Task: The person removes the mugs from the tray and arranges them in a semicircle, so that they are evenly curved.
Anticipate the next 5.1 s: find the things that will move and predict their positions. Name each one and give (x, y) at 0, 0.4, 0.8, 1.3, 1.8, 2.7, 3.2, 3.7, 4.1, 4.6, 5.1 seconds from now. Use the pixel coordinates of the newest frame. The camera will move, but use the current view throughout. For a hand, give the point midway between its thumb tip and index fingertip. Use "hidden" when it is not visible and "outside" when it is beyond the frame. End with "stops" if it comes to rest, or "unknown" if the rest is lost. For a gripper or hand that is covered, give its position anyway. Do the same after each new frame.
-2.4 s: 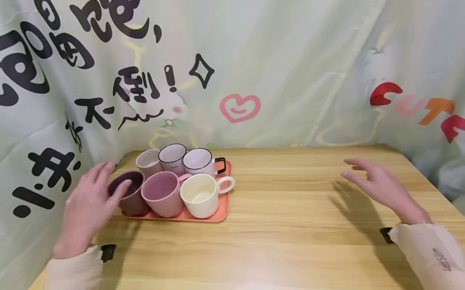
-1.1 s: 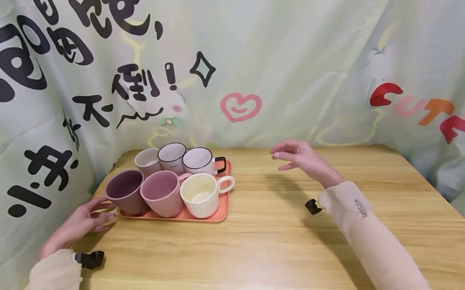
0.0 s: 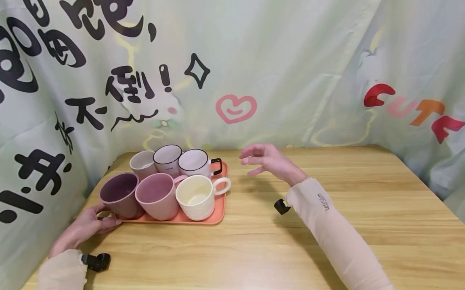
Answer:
cream mug: (195, 197) (195, 197) (195, 197) (196, 198) (197, 193) (228, 184) (240, 187) (246, 190) (252, 192) (255, 194) (258, 195)
right hand: (246, 159) (235, 164) (225, 174) (216, 183) (220, 185) (253, 177) (265, 179) (271, 181) (276, 183) (280, 185) (281, 187)

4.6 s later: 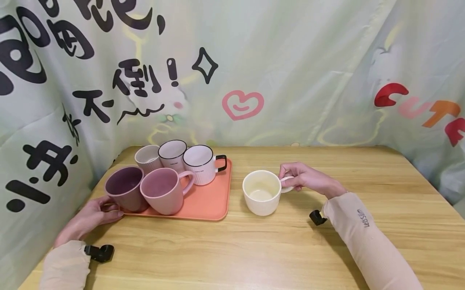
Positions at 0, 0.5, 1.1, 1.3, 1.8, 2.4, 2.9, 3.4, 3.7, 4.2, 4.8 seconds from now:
cream mug: (262, 193) (264, 193) (262, 190) (265, 188) (270, 187) stops
right hand: (285, 184) (286, 186) (284, 183) (285, 181) (289, 179) (281, 145) (264, 137) (241, 137) (230, 142) (212, 150) (197, 166)

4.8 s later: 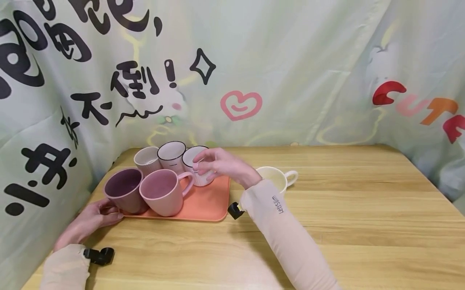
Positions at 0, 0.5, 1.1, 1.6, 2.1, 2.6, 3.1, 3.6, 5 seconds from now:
pink mug: (161, 193) (161, 193) (164, 192) (165, 192) (167, 186) (179, 175) (190, 163) (201, 152) (243, 139)
right hand: (196, 167) (190, 170) (192, 176) (185, 186) (191, 180) (203, 169) (214, 159) (226, 148) (266, 136)

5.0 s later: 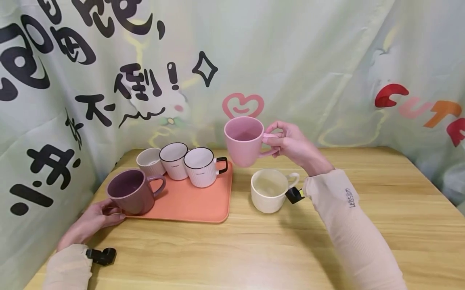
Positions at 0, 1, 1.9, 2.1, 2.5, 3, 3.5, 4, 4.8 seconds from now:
pink mug: (244, 141) (268, 139) (279, 151) (280, 155) (284, 157) stops
right hand: (267, 138) (290, 136) (301, 152) (302, 156) (306, 160) (305, 159) (302, 158) (304, 156) (312, 144)

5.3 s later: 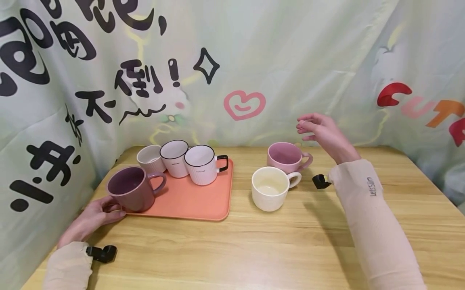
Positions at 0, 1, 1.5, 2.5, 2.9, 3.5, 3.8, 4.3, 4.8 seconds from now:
right hand: (303, 120) (267, 110) (242, 116) (205, 135) (195, 145) (185, 156) (180, 161) (169, 169) (165, 175)

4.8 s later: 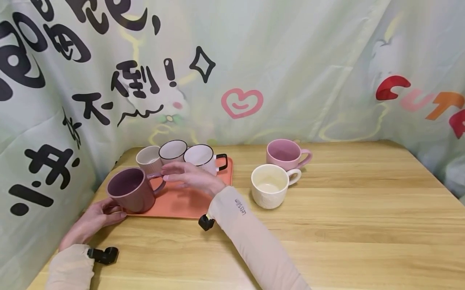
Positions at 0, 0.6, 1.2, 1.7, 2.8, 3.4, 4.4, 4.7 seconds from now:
dark purple mug: (132, 190) (130, 191) (136, 190) (143, 191) (150, 175) (161, 164) (178, 150) (184, 145)
right hand: (164, 175) (162, 178) (154, 189) (161, 188) (171, 173) (182, 161) (199, 147) (206, 142)

